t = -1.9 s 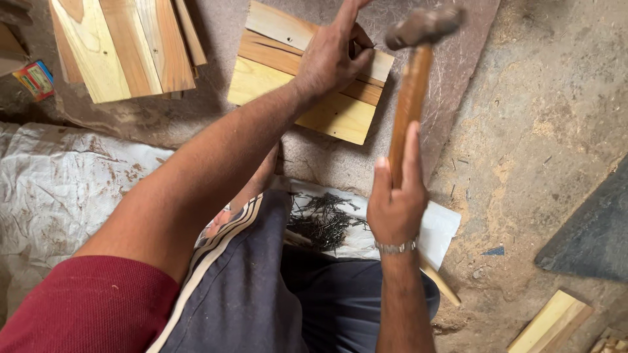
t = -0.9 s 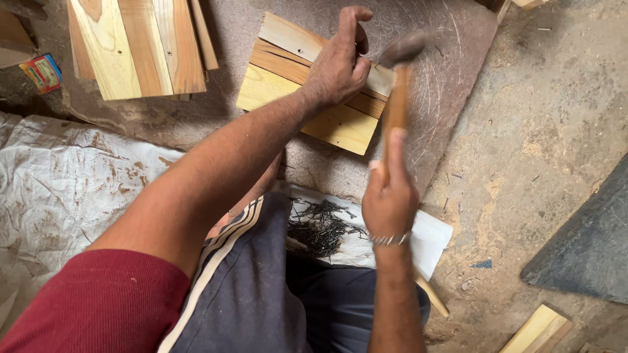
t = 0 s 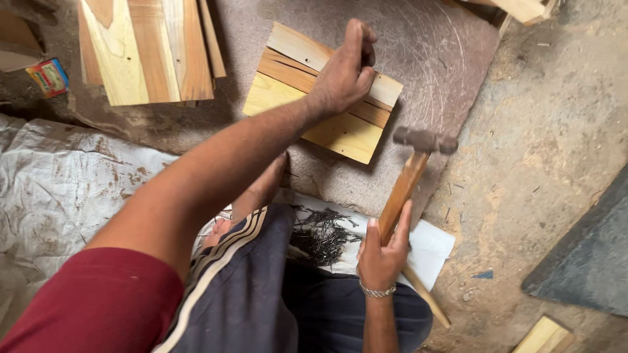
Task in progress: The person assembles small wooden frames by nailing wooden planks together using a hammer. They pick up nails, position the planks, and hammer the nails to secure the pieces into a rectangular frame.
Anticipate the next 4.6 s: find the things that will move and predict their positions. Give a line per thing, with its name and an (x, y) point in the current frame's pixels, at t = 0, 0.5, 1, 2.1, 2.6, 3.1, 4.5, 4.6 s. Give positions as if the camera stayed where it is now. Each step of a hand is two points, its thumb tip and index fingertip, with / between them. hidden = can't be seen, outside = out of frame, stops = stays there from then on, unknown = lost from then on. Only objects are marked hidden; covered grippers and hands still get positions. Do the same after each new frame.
ball-peen hammer with wooden handle: (408, 178) (394, 196) (384, 198) (387, 198) (418, 177) (429, 134) (416, 144) (420, 152)
left hand: (364, 64)/(371, 37) (306, 237)/(314, 232) (330, 221)/(334, 217) (382, 91)/(381, 92) (381, 95)/(388, 87) (382, 100)/(398, 45) (381, 75)/(387, 50) (384, 79)/(388, 49)
right hand: (373, 221)/(410, 199) (368, 223)/(392, 206) (361, 222)/(386, 206) (371, 226)/(389, 203) (385, 221)/(418, 200) (399, 198)/(428, 173) (386, 186)/(418, 162) (387, 197)/(419, 175)

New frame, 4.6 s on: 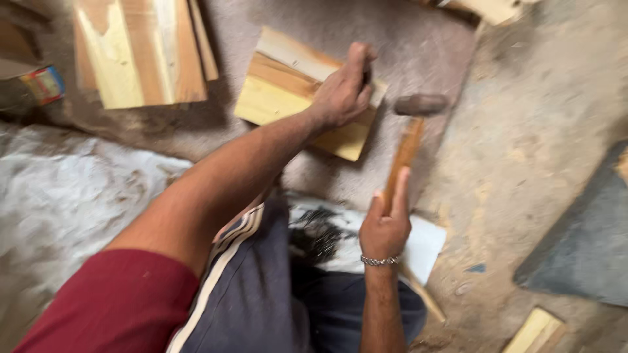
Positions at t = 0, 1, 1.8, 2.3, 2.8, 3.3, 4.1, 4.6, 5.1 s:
ball-peen hammer with wooden handle: (406, 149) (384, 197) (372, 200) (374, 200) (385, 191) (406, 154) (499, 206) (568, 305) (401, 195)
small dark nail: hidden hidden (355, 112) (358, 110) (363, 113) (368, 116) hidden hidden hidden
left hand: (370, 81)/(372, 52) (304, 241)/(307, 235) (356, 113)/(350, 114) (355, 106)/(353, 109) (364, 117)/(367, 113) (363, 120)/(374, 72) (351, 106)/(368, 67) (355, 101)/(368, 67) (358, 108)/(367, 76)
right hand: (377, 194)/(406, 171) (361, 223)/(386, 206) (352, 223)/(376, 207) (353, 224)/(378, 207) (360, 227)/(389, 207) (379, 213)/(405, 188) (417, 219)/(472, 234) (486, 263)/(542, 292) (366, 226)/(404, 212)

